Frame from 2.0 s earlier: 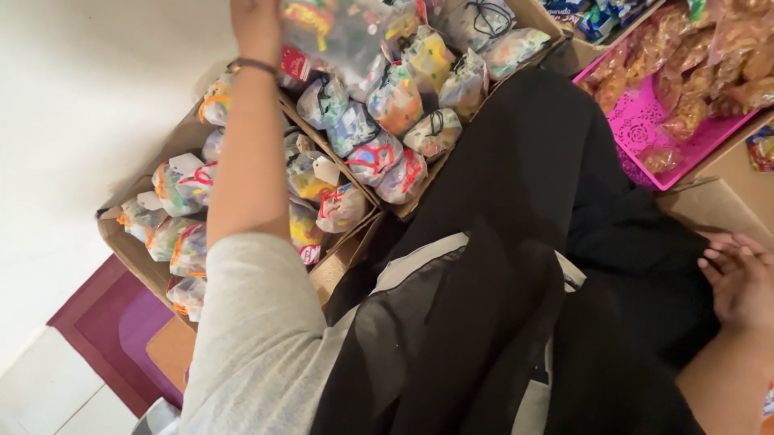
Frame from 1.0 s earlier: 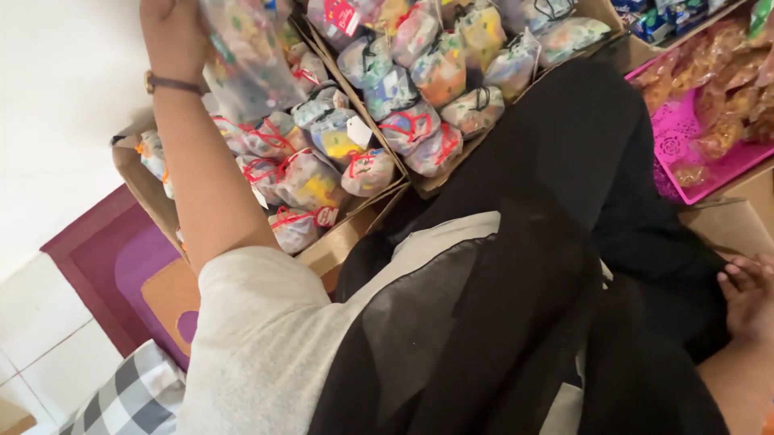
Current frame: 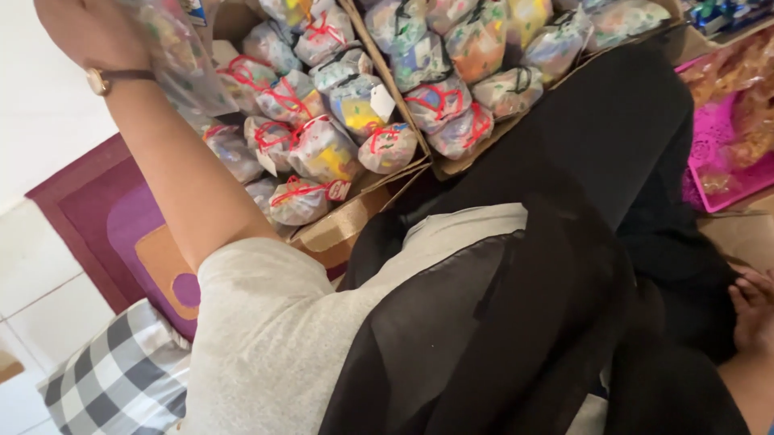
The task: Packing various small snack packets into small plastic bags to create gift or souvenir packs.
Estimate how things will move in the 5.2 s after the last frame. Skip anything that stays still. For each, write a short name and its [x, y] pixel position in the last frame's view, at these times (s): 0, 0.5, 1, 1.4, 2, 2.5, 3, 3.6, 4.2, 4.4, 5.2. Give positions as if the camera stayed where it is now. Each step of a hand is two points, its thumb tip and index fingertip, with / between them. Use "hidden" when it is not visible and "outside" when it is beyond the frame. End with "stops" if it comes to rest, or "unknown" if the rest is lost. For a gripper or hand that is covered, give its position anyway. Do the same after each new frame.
large filled translucent gift bag: [181, 54] [233, 46] [277, 39] [241, 19] [260, 24] [260, 24] hidden hidden hidden hidden hidden
right hand: [744, 284]/[768, 264] [753, 279]/[763, 263] [735, 278]/[742, 263] [722, 276]/[747, 262] outside outside outside outside outside outside unknown

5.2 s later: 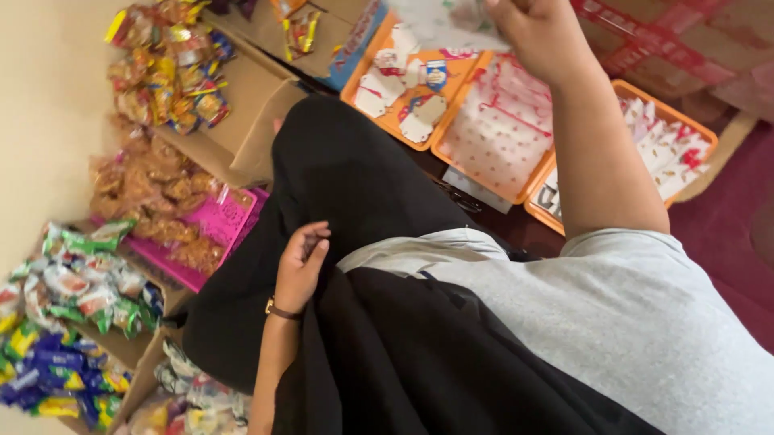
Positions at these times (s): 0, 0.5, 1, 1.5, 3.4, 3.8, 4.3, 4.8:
cactus-print drawstring pouch: [424, 134] [263, 232] [242, 224] [269, 210] [240, 165] [239, 162] stops
orange snack packet: [288, 5] [288, 5] [288, 5] hidden [293, 2] [281, 10] [213, 126] [213, 126]
left hand: [324, 243]/[323, 223] [235, 283]/[253, 257] [165, 363]/[155, 335] [274, 273]/[264, 248] [231, 206]/[219, 170] [229, 198]/[217, 166] [231, 199]/[218, 165] [235, 202]/[222, 165]

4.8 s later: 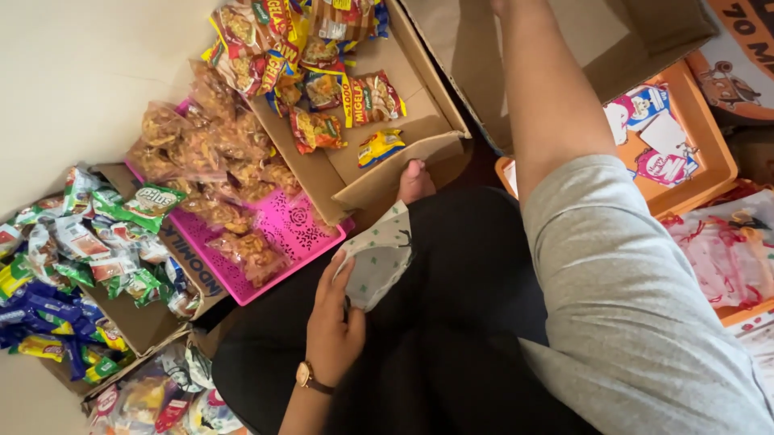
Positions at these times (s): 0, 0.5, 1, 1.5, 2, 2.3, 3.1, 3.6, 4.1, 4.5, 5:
cactus-print drawstring pouch: [377, 257] [370, 267] [343, 369] outside outside outside [349, 424] [292, 388] [233, 350] [240, 373] outside
yellow snack packet: [381, 147] [381, 147] [381, 147] [381, 147] [381, 147] [381, 147] [381, 147] [381, 147] [364, 153] [340, 141] outside
purple and black snack packet: hidden hidden [400, 356] outside outside outside outside [287, 392] [236, 350] [240, 373] hidden
left hand: [349, 307]/[352, 262] [347, 314]/[344, 273] [332, 394]/[314, 351] outside outside outside outside [277, 419]/[248, 376] [232, 390]/[190, 347] [235, 413]/[196, 369] outside/[280, 419]

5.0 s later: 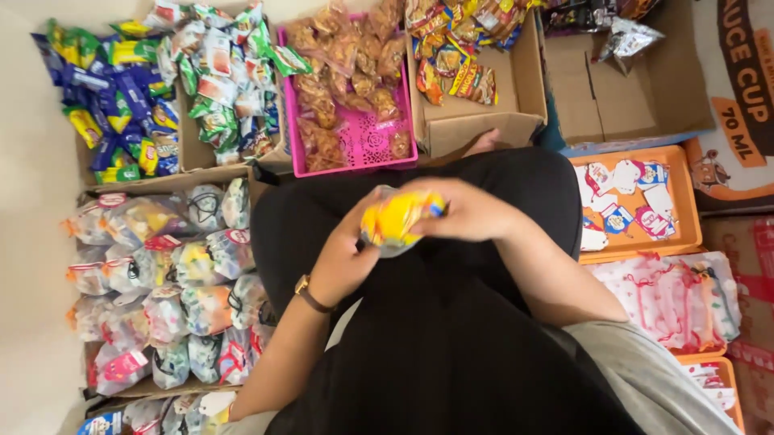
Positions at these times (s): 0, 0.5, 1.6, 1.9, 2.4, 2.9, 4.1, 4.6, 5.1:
cactus-print drawstring pouch: [389, 230] [357, 275] [361, 255] [369, 246] [386, 269] [361, 259] [373, 137] [357, 139] [350, 146]
yellow snack packet: [400, 216] [382, 295] [383, 251] [383, 243] [377, 264] [371, 287] [373, 148] [359, 147] [352, 156]
purple and black snack packet: hidden hidden [327, 267] [338, 274] hidden hidden [370, 129] [357, 129] [347, 137]
left hand: [372, 244]/[381, 189] [369, 298]/[374, 239] [335, 267]/[333, 239] [342, 265]/[281, 226] [395, 286]/[388, 263] [365, 272]/[376, 239] [275, 136]/[270, 125] [264, 128]/[244, 113] [245, 120]/[239, 104]
right hand: [411, 227]/[393, 195] [381, 339]/[366, 294] [391, 257]/[382, 246] [402, 233]/[399, 212] [382, 295]/[373, 288] [378, 294]/[373, 282] [394, 157]/[387, 101] [378, 155]/[368, 106] [374, 163]/[362, 114]

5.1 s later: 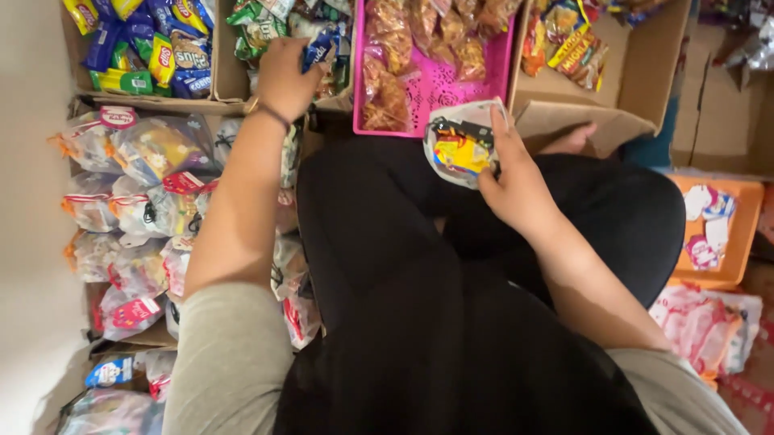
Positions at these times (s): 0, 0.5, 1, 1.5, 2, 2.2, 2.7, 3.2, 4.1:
cactus-print drawstring pouch: [464, 143] [479, 215] [516, 266] [525, 285] [542, 293] [526, 283] [469, 240] [445, 150] [421, 120]
yellow snack packet: [461, 153] [474, 194] [490, 244] [511, 306] [502, 318] [502, 311] [475, 260] [448, 167] [425, 134]
purple and black snack packet: [464, 130] [479, 206] [522, 260] hidden hidden hidden [486, 223] [460, 135] [435, 105]
blue and white Garuda packet: [319, 50] [479, 246] [514, 285] [491, 250] [490, 275] [484, 272] [456, 243] [433, 155] [410, 126]
blue and white Garuda packet: [191, 64] [191, 64] [191, 64] [191, 64] [191, 64] [191, 64] [191, 64] [186, 54] [312, 73]
left hand: [324, 67]/[315, 40] [459, 260]/[474, 233] [475, 268]/[519, 283] [478, 265]/[479, 257] [466, 289]/[511, 256] [505, 283]/[494, 253] [419, 214]/[391, 149] [194, 81]/[179, 63] outside/[197, 1]
right hand: [488, 171]/[495, 107] [500, 246]/[506, 187] [527, 293]/[554, 243] [520, 313]/[531, 266] [520, 311]/[534, 265] [512, 304]/[530, 257] [494, 256]/[503, 197] [464, 175]/[477, 104] [442, 144]/[447, 78]

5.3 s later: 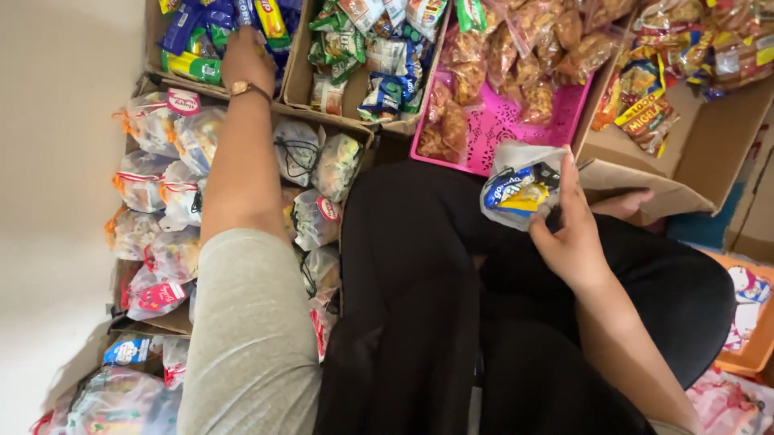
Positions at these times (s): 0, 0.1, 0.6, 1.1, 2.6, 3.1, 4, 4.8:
cactus-print drawstring pouch: [522, 185] [529, 188] [553, 239] [588, 335] [485, 413] [479, 406] [473, 414] [457, 369]
yellow snack packet: [524, 202] [526, 205] [553, 259] hidden [501, 420] hidden hidden hidden
purple and black snack packet: [545, 176] [550, 180] [580, 232] hidden hidden hidden hidden hidden
blue and white Garuda packet: [508, 188] [511, 191] [540, 240] hidden [476, 406] [473, 397] [465, 402] [447, 367]
green and yellow snack packet: hidden [251, 44] [404, 178] [498, 328] [502, 403] [506, 397] [493, 399] [469, 359]
left hand: [261, 56]/[260, 43] [253, 49]/[250, 38] [379, 188]/[357, 173] [499, 329]/[482, 317] [429, 427]/[433, 431] [403, 406]/[406, 402] outside [419, 386]/[426, 368]
right hand: [538, 215]/[568, 157] [542, 219]/[574, 162] [560, 270]/[612, 217] [520, 372]/[555, 360] [531, 383]/[525, 372] [552, 390]/[548, 379] [518, 404]/[497, 378] [486, 371]/[496, 357]

